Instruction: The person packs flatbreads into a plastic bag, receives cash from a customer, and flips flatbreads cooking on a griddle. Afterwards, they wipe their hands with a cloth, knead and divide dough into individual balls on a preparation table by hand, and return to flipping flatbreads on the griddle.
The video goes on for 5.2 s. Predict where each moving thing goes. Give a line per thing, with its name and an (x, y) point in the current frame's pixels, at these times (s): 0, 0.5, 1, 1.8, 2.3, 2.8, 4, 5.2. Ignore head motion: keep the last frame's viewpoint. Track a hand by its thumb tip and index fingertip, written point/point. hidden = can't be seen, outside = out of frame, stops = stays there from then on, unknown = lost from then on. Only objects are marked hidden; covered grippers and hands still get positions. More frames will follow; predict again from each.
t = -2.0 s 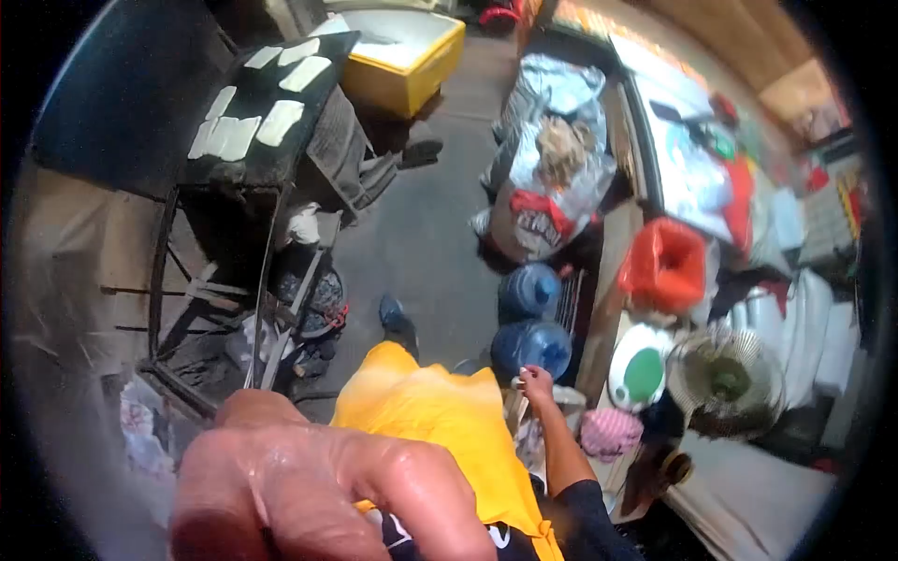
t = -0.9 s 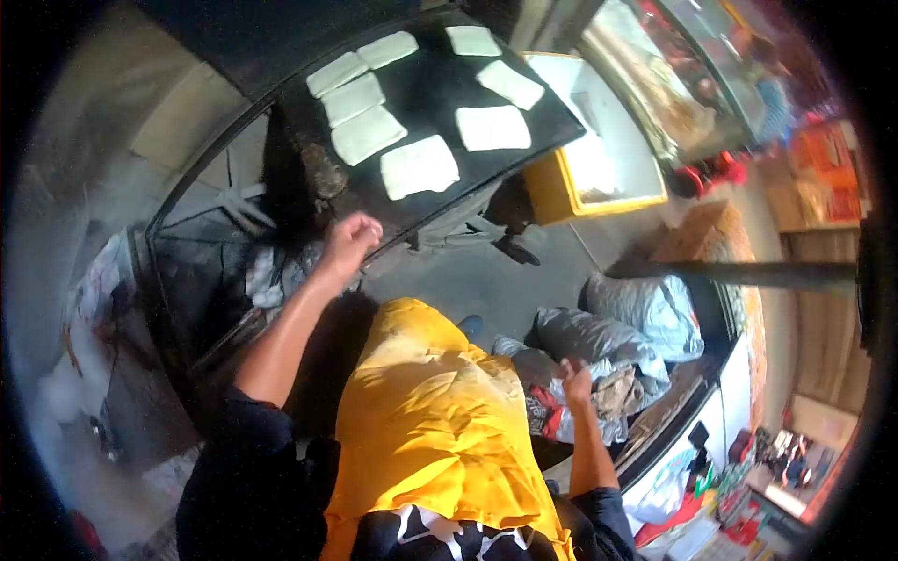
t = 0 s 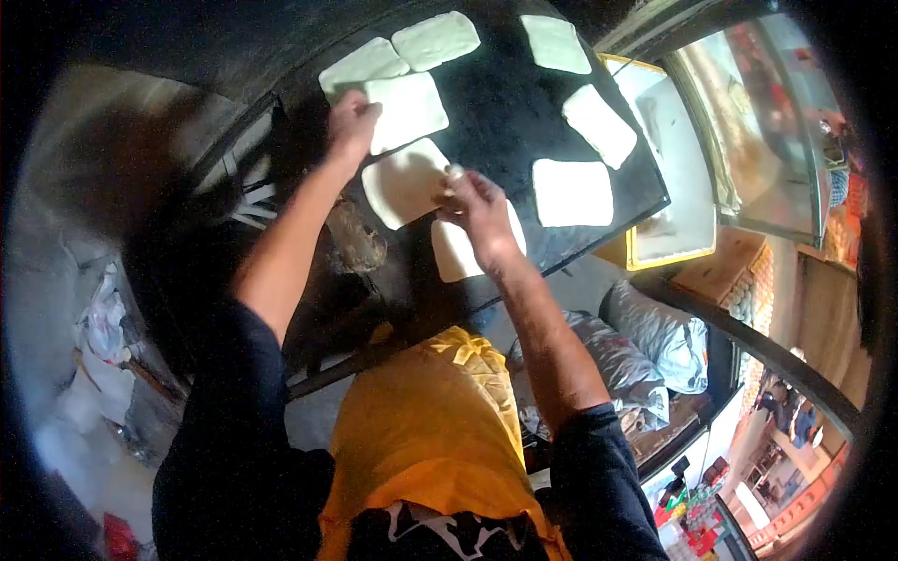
square flatbread: (362, 67) (362, 67) (362, 67) (362, 67) (362, 67) (362, 67) (354, 93) (363, 95)
square flatbread: (435, 39) (435, 39) (435, 39) (435, 39) (435, 39) (435, 39) (435, 39) (456, 32)
square flatbread: (404, 111) (547, 130) (508, 86) stops
square flatbread: (407, 182) (407, 182) (421, 181) (408, 154) stops
square flatbread: (474, 243) (474, 243) (474, 243) (483, 235) (479, 286) (468, 239) stops
left hand: (380, 112)/(374, 112) (382, 196)/(377, 174) (383, 181)/(375, 172) (462, 280)/(468, 231) (467, 314)/(478, 297) (379, 124)/(375, 118) (372, 53)/(366, 51) (440, 25)/(437, 22)
right hand: (459, 173)/(446, 176) (576, 127)/(537, 100) (456, 190)/(453, 186) (513, 248)/(516, 240) (547, 356)/(544, 350) (559, 347)/(556, 343) (544, 354)/(545, 351) (531, 381)/(531, 379)

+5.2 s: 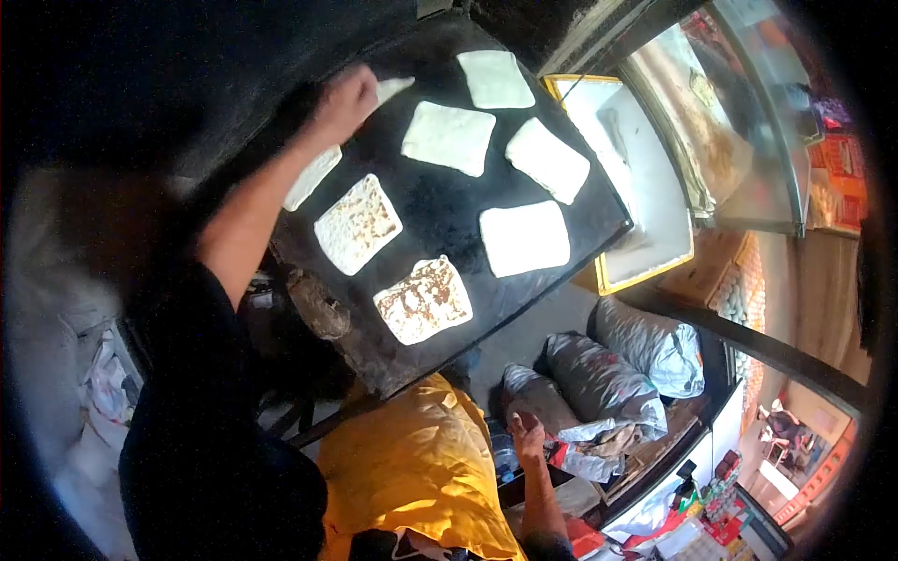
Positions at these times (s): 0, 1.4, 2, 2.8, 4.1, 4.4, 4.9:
square flatbread: (389, 90) (338, 101) stops
square flatbread: (448, 137) (448, 137) (448, 137) (448, 137) (448, 137) (448, 137) (445, 63)
square flatbread: (525, 238) (525, 238) (535, 290) (516, 230) (509, 246) stops
left hand: (370, 88)/(367, 85) (487, 187)/(486, 174) (529, 310)/(538, 297) (528, 277)/(518, 257) (490, 68)/(487, 61) (476, 63)/(466, 50) (451, 89)/(460, 60)
right hand: (513, 417)/(515, 414) (511, 415)/(512, 413) (525, 425)/(525, 421) (590, 416)/(589, 413) (570, 411)/(567, 409) (578, 407)/(572, 409) (576, 387)/(572, 386)

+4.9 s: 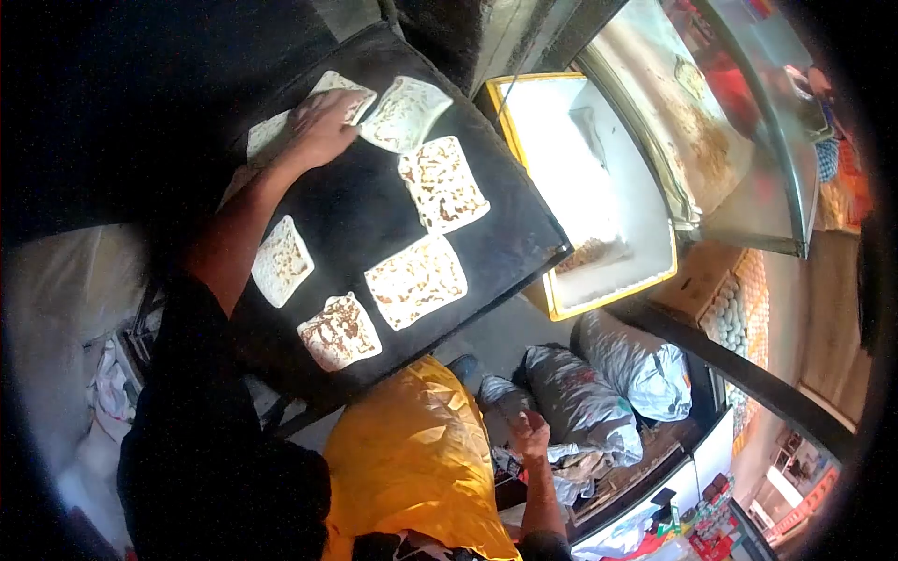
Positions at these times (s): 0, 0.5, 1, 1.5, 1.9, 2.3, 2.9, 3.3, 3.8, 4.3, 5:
square flatbread: (236, 185) (236, 185) (236, 185) (236, 185) (236, 185) (236, 185) (251, 199) (244, 213) (313, 202) stops
square flatbread: (344, 95) (338, 102) (322, 102) stops
square flatbread: (281, 261) (281, 261) (281, 261) (281, 261) (281, 261) (281, 258) (289, 284) (289, 284) (267, 258) (237, 220) (237, 220)
square flatbread: (338, 332) (338, 332) (338, 332) (338, 332) (339, 336) (338, 335) (338, 335) (338, 335) (338, 335) (340, 335) (271, 281)
left hand: (349, 123)/(356, 90) (333, 130)/(325, 101) (400, 152)/(396, 117) (450, 267)/(438, 205) (359, 388)/(335, 353) (294, 307)/(276, 281) (228, 223)/(215, 214) (218, 216)/(214, 198) (250, 279)/(237, 243) (305, 339)/(298, 304) (247, 267)/(241, 232)
right hand: (522, 415)/(520, 413) (527, 416)/(524, 414) (519, 422)/(517, 419) (514, 431)/(515, 427) (504, 464)/(506, 459) (493, 483)/(494, 479) (418, 458)/(423, 451) (422, 466)/(424, 466) (416, 462)/(421, 458) (413, 463)/(420, 457) (420, 470)/(424, 466)

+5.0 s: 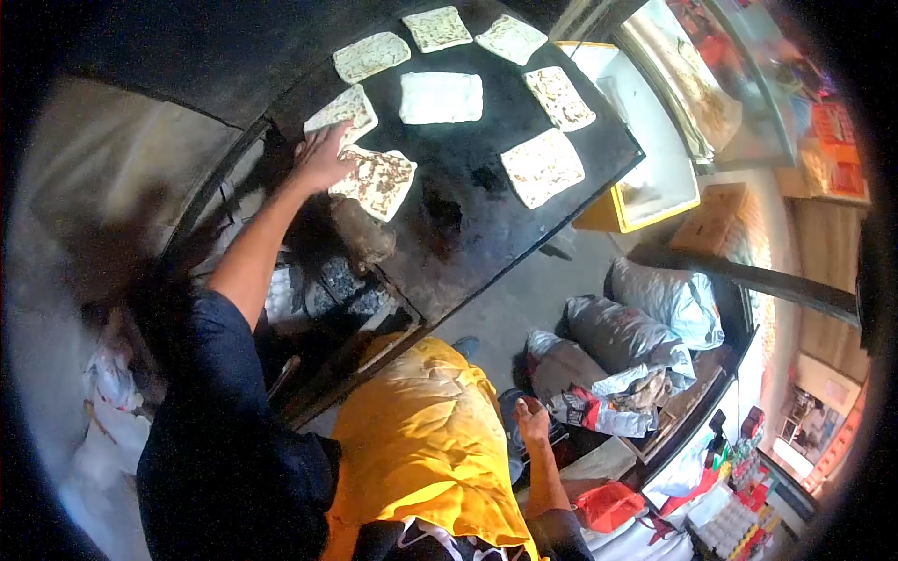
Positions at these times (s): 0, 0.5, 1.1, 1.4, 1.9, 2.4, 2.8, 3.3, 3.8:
square flatbread: (373, 181) (397, 190) stops
left hand: (349, 162)/(348, 126) (458, 258)/(460, 239) (384, 425)/(378, 429) (480, 430)/(469, 428) (478, 512)/(486, 498) unknown
right hand: (519, 401)/(519, 399) (540, 404)/(540, 400) (555, 449)/(551, 453) (544, 446)/(543, 446) (585, 462)/(579, 458) unknown

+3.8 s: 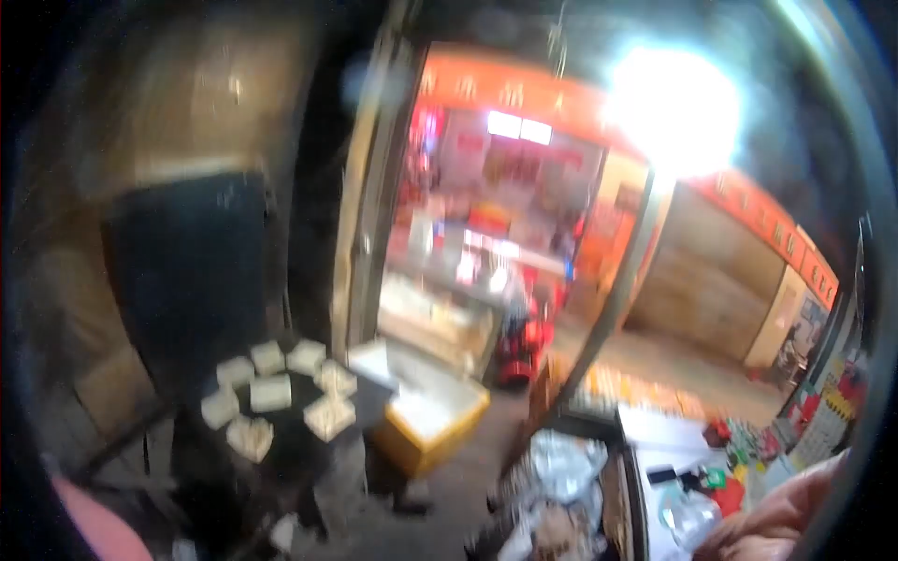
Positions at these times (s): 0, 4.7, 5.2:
right hand: (746, 556)/(767, 523) outside unknown

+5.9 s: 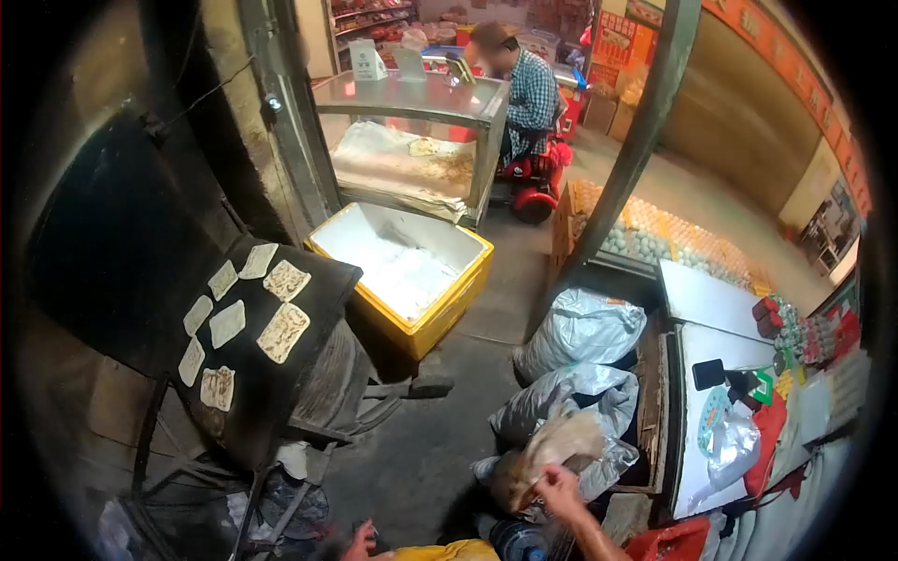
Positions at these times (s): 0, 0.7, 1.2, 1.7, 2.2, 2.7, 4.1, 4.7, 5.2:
beige rag: (556, 452) (255, 541) (143, 495) (186, 499) hidden hidden hidden hidden hidden
left hand: (383, 543)/(374, 529) (238, 544)/(258, 534) (133, 517)/(137, 503) (171, 495)/(178, 488) (191, 472)/(196, 468) outside/(332, 560) outside outside outside
right hand: (538, 482)/(536, 478) outside/(338, 556) outside outside outside outside outside outside outside/(397, 551)

